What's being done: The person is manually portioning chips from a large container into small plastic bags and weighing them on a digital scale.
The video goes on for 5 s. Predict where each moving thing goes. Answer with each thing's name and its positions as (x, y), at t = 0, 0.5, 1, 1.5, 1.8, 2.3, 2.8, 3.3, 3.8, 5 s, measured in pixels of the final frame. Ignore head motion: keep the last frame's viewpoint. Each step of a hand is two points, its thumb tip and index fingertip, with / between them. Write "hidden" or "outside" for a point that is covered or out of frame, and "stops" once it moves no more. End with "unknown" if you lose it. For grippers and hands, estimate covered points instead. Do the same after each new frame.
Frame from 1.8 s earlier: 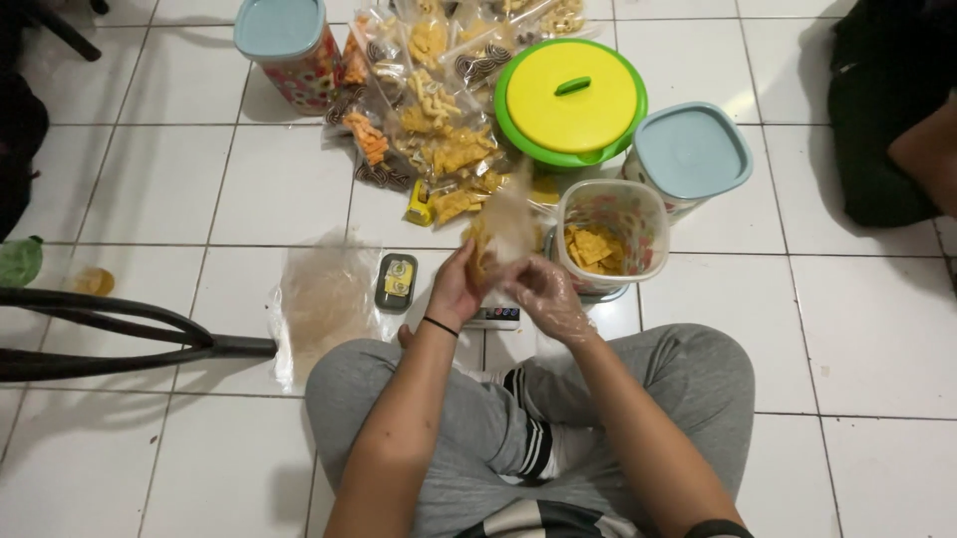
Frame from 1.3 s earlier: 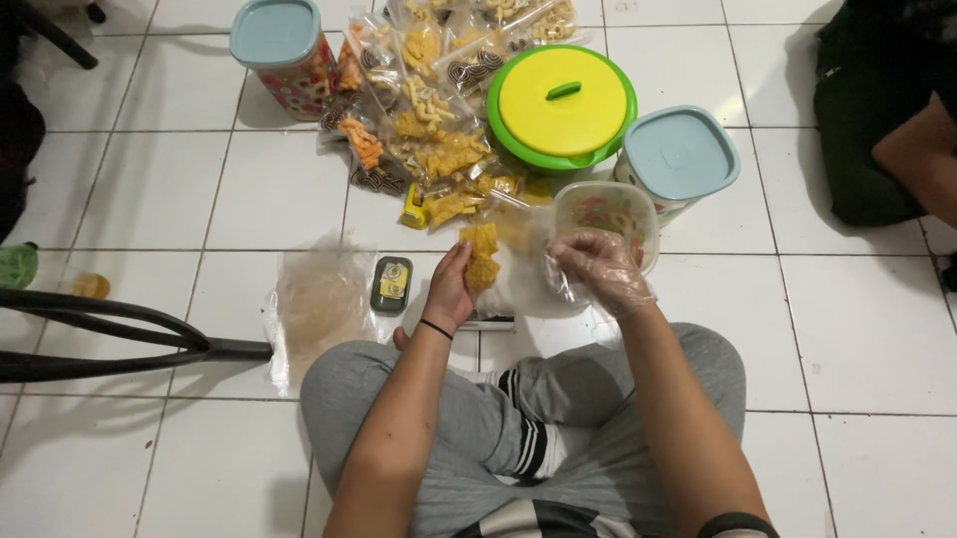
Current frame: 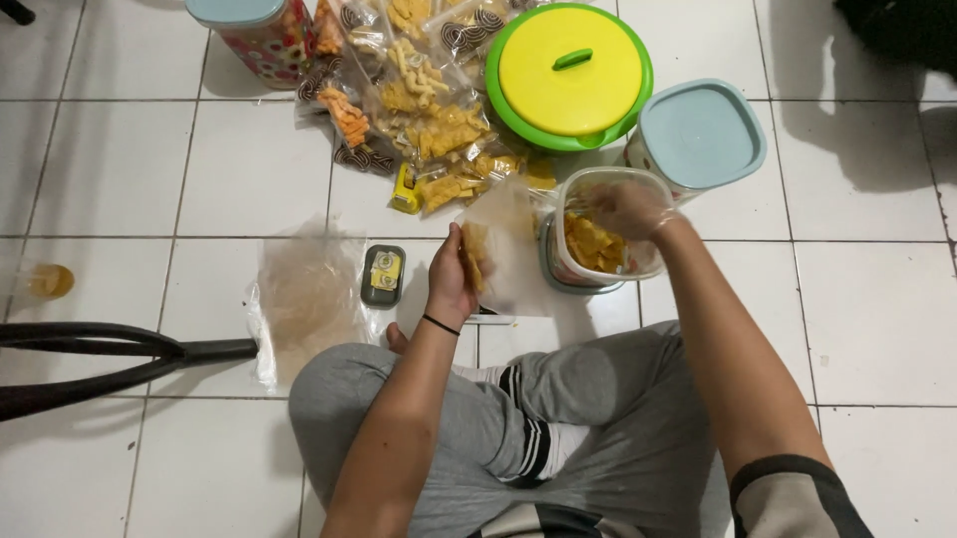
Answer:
yellow chip piece: hidden hidden hidden hidden hidden hidden hidden hidden (616, 227) (537, 241)
right hand: (592, 218)/(589, 207) (575, 233)/(570, 229) (584, 229)/(585, 232) (598, 228)/(602, 232) (602, 218)/(611, 222) (592, 234)/(601, 217) (595, 228)/(595, 209) (606, 251)/(597, 211) (620, 241)/(618, 237) (560, 249)/(562, 240)

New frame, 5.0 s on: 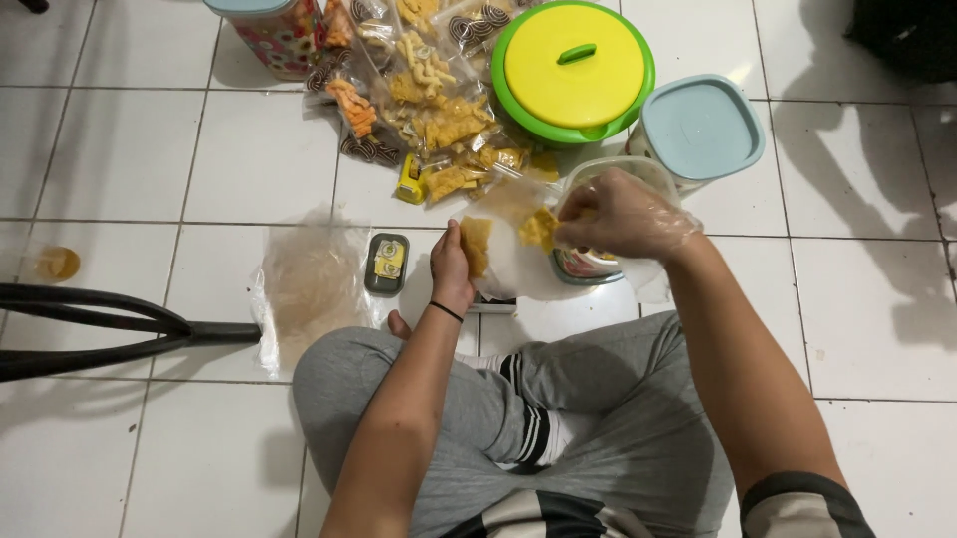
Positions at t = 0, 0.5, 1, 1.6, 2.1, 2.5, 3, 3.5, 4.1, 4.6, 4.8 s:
small clear plastic bag of chips: (499, 235) (497, 239) (495, 234) (486, 223) (487, 225) (483, 228) (480, 229) (484, 222) stops
yellow chip piece: (538, 229) (506, 243) (493, 265) (486, 250) hidden hidden hidden hidden hidden hidden hidden
left hand: (449, 221)/(465, 223) (446, 218)/(463, 218) (440, 219)/(457, 222) (419, 219)/(438, 220) (416, 216)/(398, 210) (417, 235)/(418, 236) (437, 271)/(436, 270) (440, 286)/(442, 260) (445, 270)/(444, 264) stops
right hand: (561, 236)/(563, 228) (524, 246)/(523, 242) (537, 213)/(533, 214) (568, 234)/(573, 226) (490, 211)/(487, 217) (487, 207)/(483, 212) (536, 325)/(537, 304) (530, 328)/(529, 308) (532, 329)/(529, 312) (504, 258)/(514, 231) (488, 209)/(524, 190)

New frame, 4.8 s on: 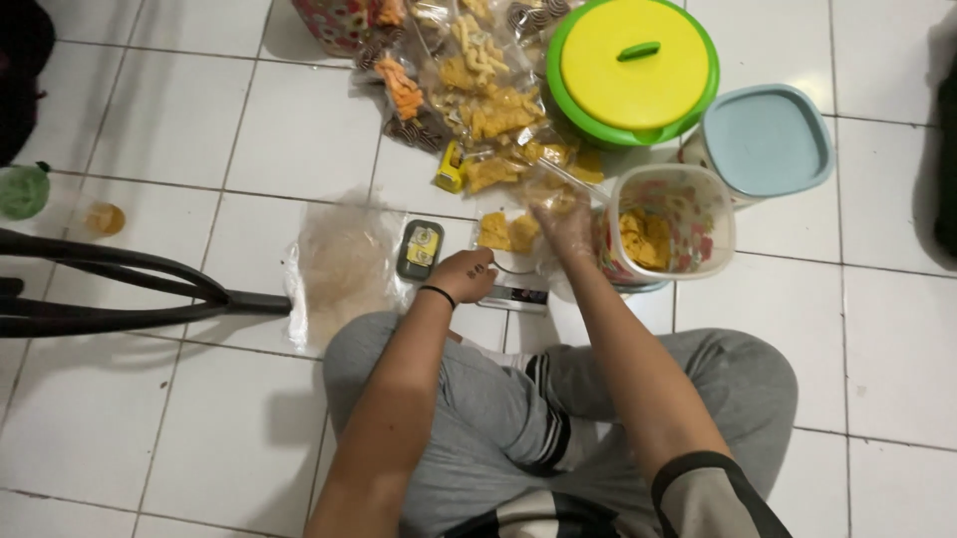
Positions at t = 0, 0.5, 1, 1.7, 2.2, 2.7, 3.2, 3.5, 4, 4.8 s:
small clear plastic bag of chips: (525, 218) (527, 233) (528, 267) (520, 286) (542, 292) (544, 285) (542, 273) (546, 272) (469, 198) (412, 169)
left hand: (492, 269)/(488, 264) (502, 218)/(493, 251) (528, 232)/(508, 267) (539, 258)/(522, 286) (561, 263)/(540, 301) (547, 255)/(538, 291) (533, 252)/(524, 288) (521, 258)/(503, 281) (412, 179)/(459, 183) (348, 173)/(376, 168)
right hand: (534, 208)/(573, 190) (536, 228)/(543, 226) (537, 308)/(548, 308) (534, 312)/(537, 289) (540, 297)/(546, 278) (550, 287)/(560, 240) (541, 287)/(557, 236) (577, 239)/(572, 235) (487, 184)/(475, 176) (434, 224)/(438, 217)

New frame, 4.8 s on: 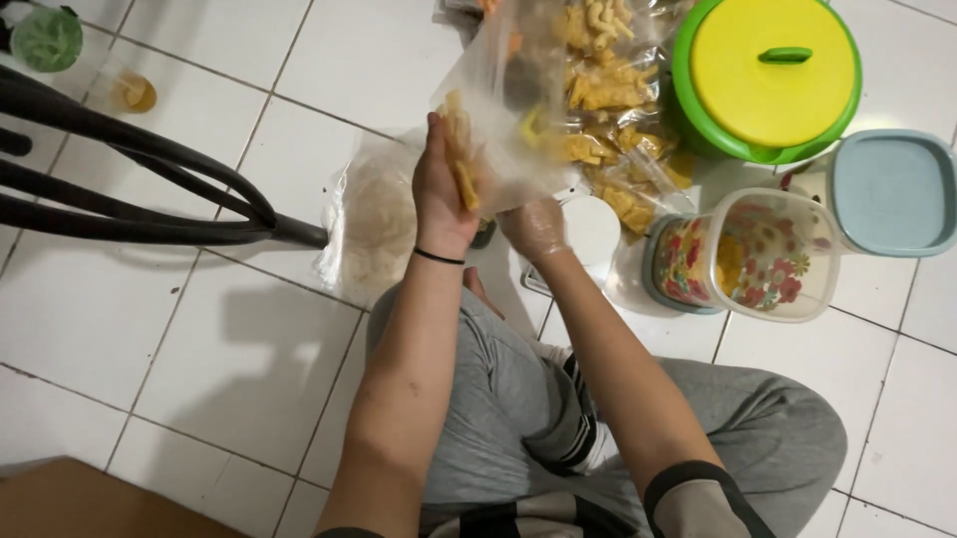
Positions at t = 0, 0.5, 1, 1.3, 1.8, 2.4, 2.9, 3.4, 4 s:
small clear plastic bag of chips: (499, 127) (516, 120) (512, 118) (511, 119) (510, 130) (523, 145) (567, 191) (581, 210) (576, 212)
small round label sticker: hidden hidden hidden hidden hidden hidden (630, 187) (561, 218) hidden
left hand: (429, 116)/(457, 116) (441, 112)/(464, 118) (437, 108)/(463, 124) (437, 103)/(463, 123) (440, 125)/(465, 133) (446, 129)/(469, 139) (489, 160)/(512, 170) (515, 167)/(522, 208) (536, 168)/(529, 202)
right hand: (503, 194)/(508, 187) (473, 175)/(489, 158) (483, 187)/(488, 166) (492, 197)/(493, 172) (506, 193)/(512, 173) (561, 176)/(565, 171) (643, 191)/(655, 184) (569, 223)/(578, 222) (582, 250)/(571, 225)

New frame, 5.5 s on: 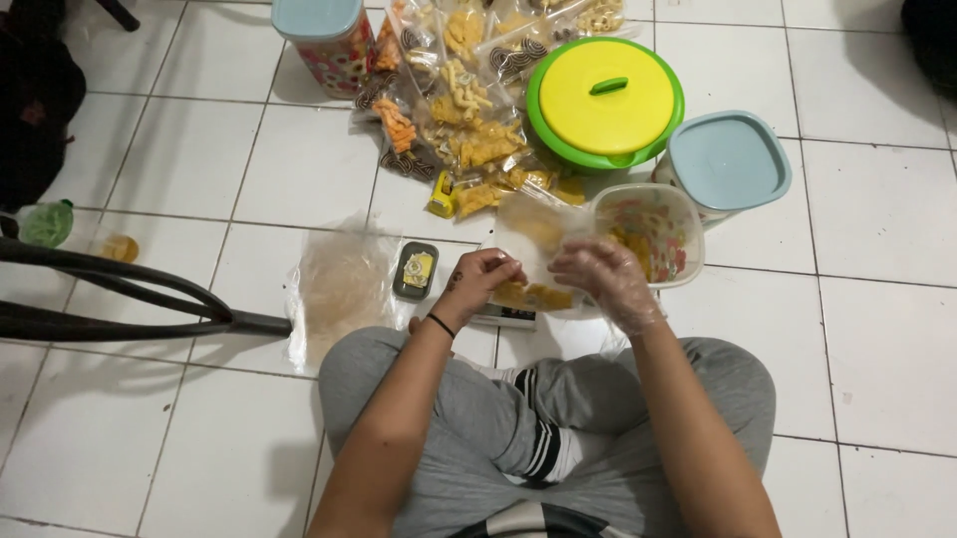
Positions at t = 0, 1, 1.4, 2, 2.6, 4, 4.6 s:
small clear plastic bag of chips: (534, 262) (544, 274) (546, 284) (544, 297) stops
left hand: (523, 266)/(521, 272) (537, 286)/(530, 275) (533, 296)/(533, 289) (520, 283)/(527, 277) (517, 275)/(529, 263) (518, 278)/(521, 266) (514, 279)/(519, 272)
right hand: (581, 253)/(570, 245) (572, 287)/(570, 286) (580, 287)/(579, 280) (575, 288)/(572, 281) (584, 288)/(581, 272) (573, 297)/(574, 284) (575, 290)/(576, 283)

